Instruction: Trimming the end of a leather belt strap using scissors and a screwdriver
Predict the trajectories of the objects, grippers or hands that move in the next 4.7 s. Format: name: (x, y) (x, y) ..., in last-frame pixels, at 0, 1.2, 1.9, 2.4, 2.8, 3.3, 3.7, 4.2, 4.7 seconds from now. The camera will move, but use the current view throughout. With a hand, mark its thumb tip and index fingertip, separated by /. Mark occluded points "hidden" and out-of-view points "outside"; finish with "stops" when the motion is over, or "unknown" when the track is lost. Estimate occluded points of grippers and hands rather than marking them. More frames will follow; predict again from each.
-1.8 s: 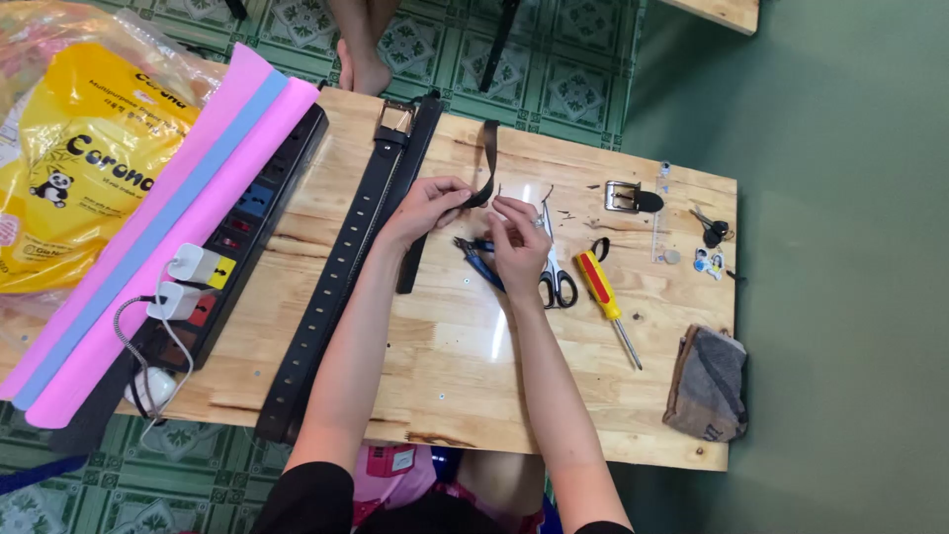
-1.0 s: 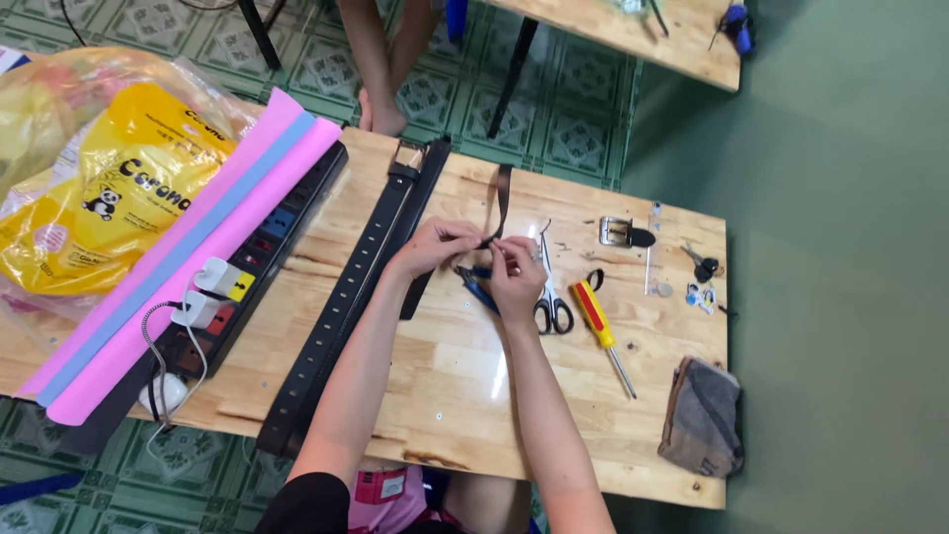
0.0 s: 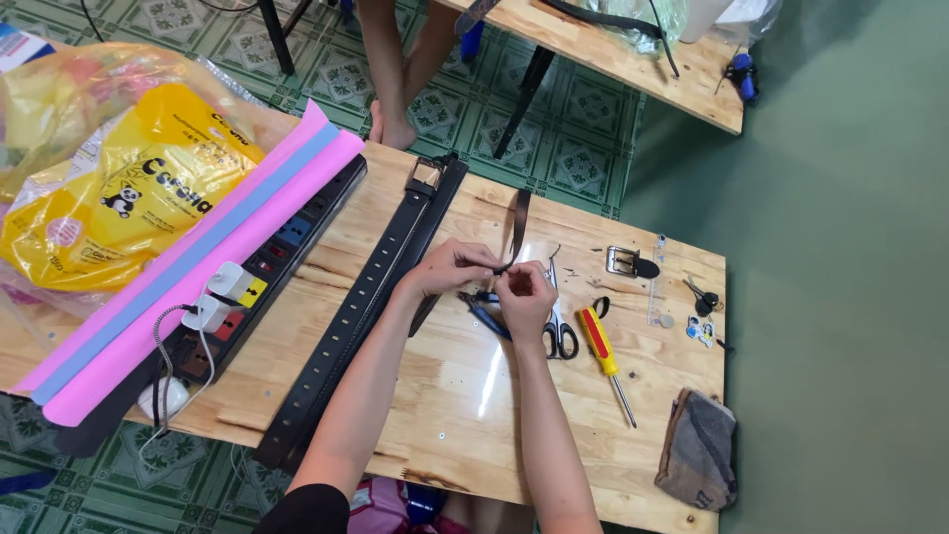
left hand: (493, 275)/(504, 267) (488, 258)/(502, 243) (483, 257)/(497, 246) (489, 266)/(503, 253) (492, 267)/(504, 255) (493, 277)/(501, 264) (481, 283)/(509, 270) stops

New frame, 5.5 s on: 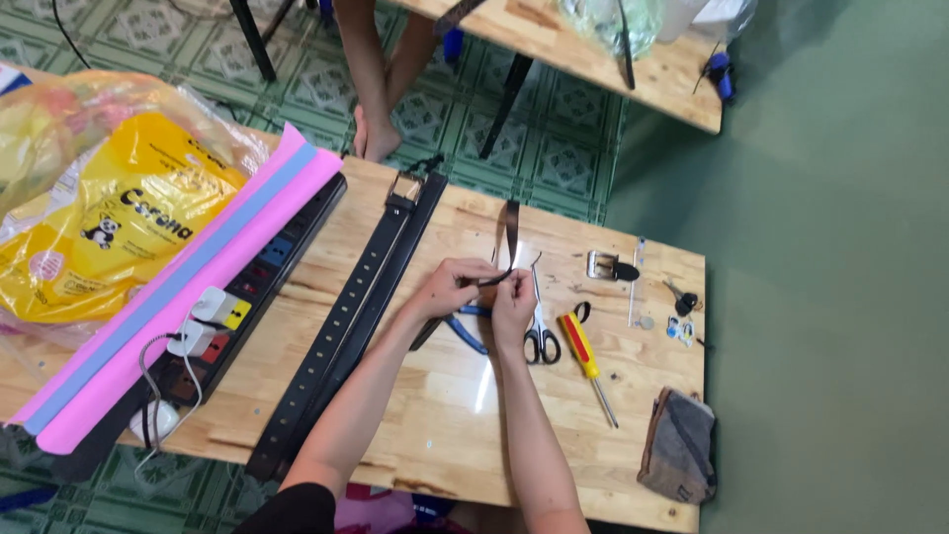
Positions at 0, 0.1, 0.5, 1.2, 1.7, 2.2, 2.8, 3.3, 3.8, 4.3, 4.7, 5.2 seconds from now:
thin dark leather strap: (510, 263) (510, 263) (502, 251) (499, 251) (496, 248) (496, 252) (494, 255) (497, 254) stops
left hand: (476, 292)/(507, 274) (477, 292)/(506, 275) (465, 275)/(488, 260) (461, 275)/(481, 258) (466, 251)/(461, 255) (479, 263)/(488, 257) (480, 270)/(489, 258) (480, 272)/(490, 260) stops
right hand: (510, 281)/(506, 283) (509, 283)/(508, 280) (507, 278)/(506, 275) (500, 273)/(498, 267) (510, 268)/(511, 276) (489, 274)/(493, 260) (487, 270)/(490, 267) (486, 272)/(489, 272) stops

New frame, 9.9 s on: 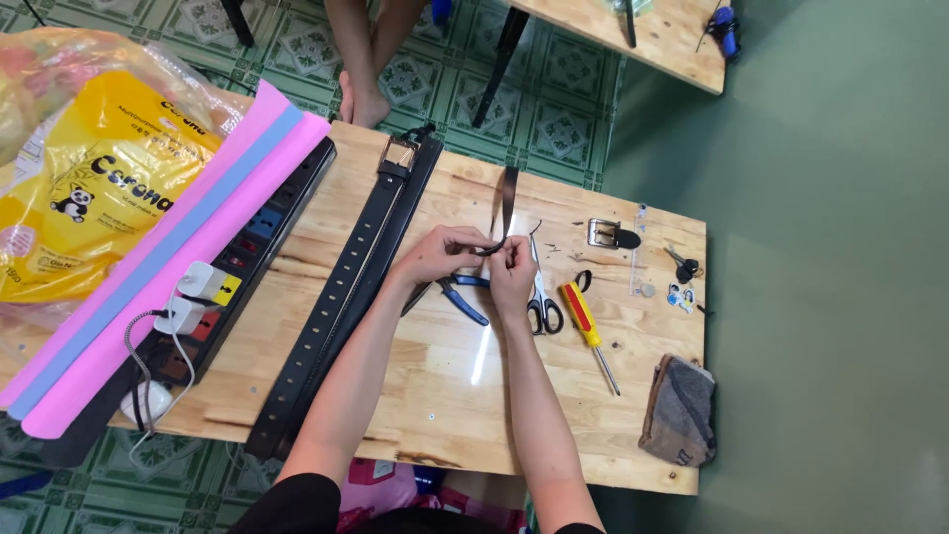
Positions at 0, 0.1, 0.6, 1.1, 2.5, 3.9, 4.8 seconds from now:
thin dark leather strap: (504, 236) (502, 234) (505, 235) (502, 230) (505, 232) (441, 247) (444, 254)
black-handled scissors: (540, 289) (540, 289) (540, 289) (540, 289) (540, 289) (540, 299) (550, 334)
left hand: (484, 261)/(498, 246) (483, 259)/(497, 246) (482, 258)/(497, 244) (480, 257)/(495, 241) (485, 256)/(496, 244) (426, 266)/(433, 253) (426, 267)/(436, 261)
right hand: (500, 251)/(501, 251) (499, 253)/(501, 252) (500, 255)/(500, 254) (500, 250)/(501, 248) (497, 251)/(500, 251) (522, 328)/(521, 321) (524, 366)/(534, 351)

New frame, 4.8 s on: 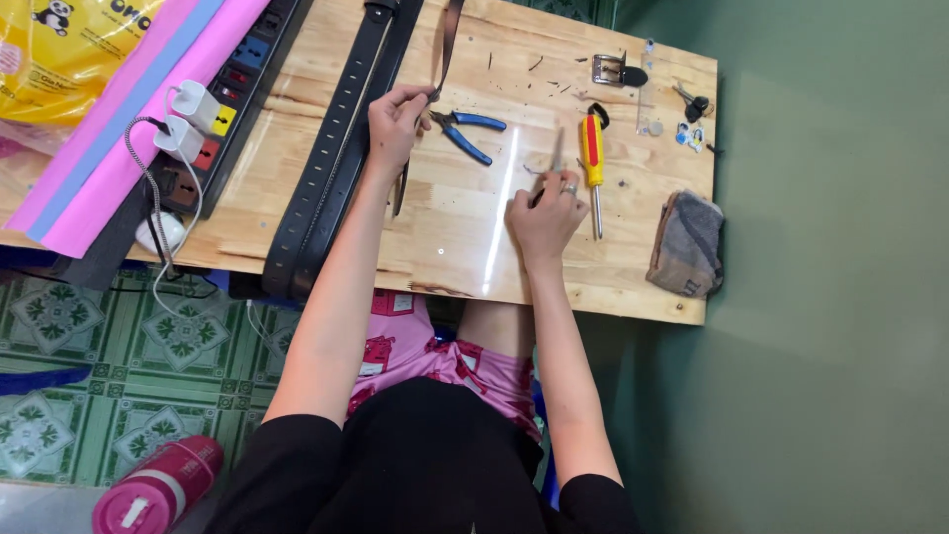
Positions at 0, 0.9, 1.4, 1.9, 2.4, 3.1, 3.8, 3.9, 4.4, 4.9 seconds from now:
thin dark leather strap: (442, 80) (442, 67) (446, 76) (478, 63) (459, 60) (453, 57) stops
black-handled scissors: (555, 166) (528, 159) (547, 111) (534, 99) (532, 113) (531, 100) (498, 116) (495, 118) (488, 117) (485, 116)
left hand: (424, 96)/(434, 90) (430, 108)/(431, 81) (436, 118)/(439, 85) (454, 100)/(464, 77) (450, 100)/(450, 77) (447, 92)/(444, 72) (449, 89)/(446, 74) (449, 90)/(447, 77) (444, 80)/(438, 70) (444, 81)/(437, 71)
right hand: (530, 196)/(540, 180) (526, 181)/(530, 174) (541, 123)/(547, 114) (535, 106)/(541, 102) (529, 118)/(540, 111) (535, 114)/(543, 106) (502, 121)/(502, 118) (500, 125)/(499, 120) stops

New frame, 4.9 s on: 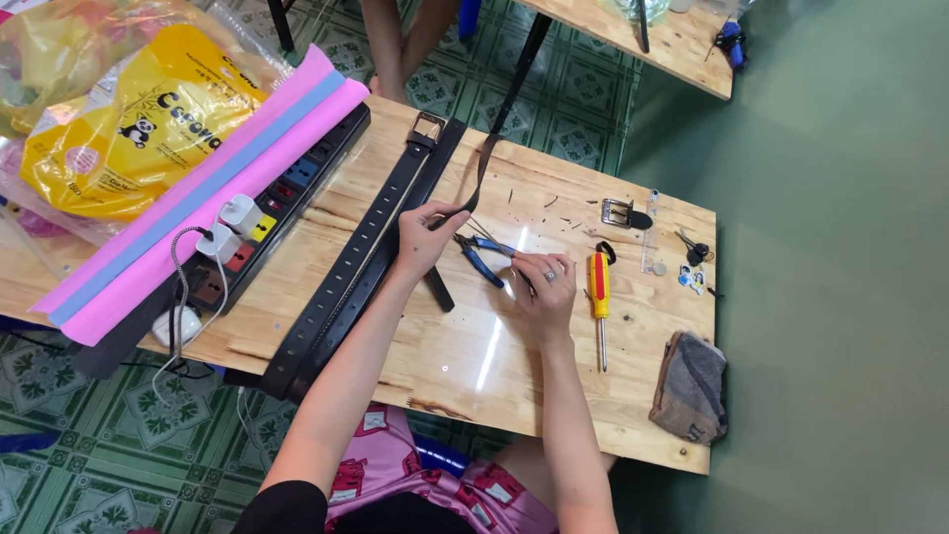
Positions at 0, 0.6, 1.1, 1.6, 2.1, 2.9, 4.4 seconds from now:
thin dark leather strap: (476, 191) (480, 200) (486, 201) (489, 206) (493, 210) (490, 210) (481, 203)
black-handled scissors: (501, 249) (530, 252) (522, 252) (525, 253) (524, 254) (518, 256) (514, 247)
left hand: (467, 215)/(462, 206) (469, 220)/(470, 206) (465, 220)/(473, 211) (468, 217)/(476, 216) (483, 233)/(482, 221) (485, 229)/(487, 222) (475, 217)/(479, 210)
right hand: (513, 264)/(511, 263) (544, 258)/(553, 252) (536, 260)/(549, 252) (541, 263)/(554, 255) (540, 259)/(551, 252) (531, 263)/(543, 256) (552, 263)/(557, 250)

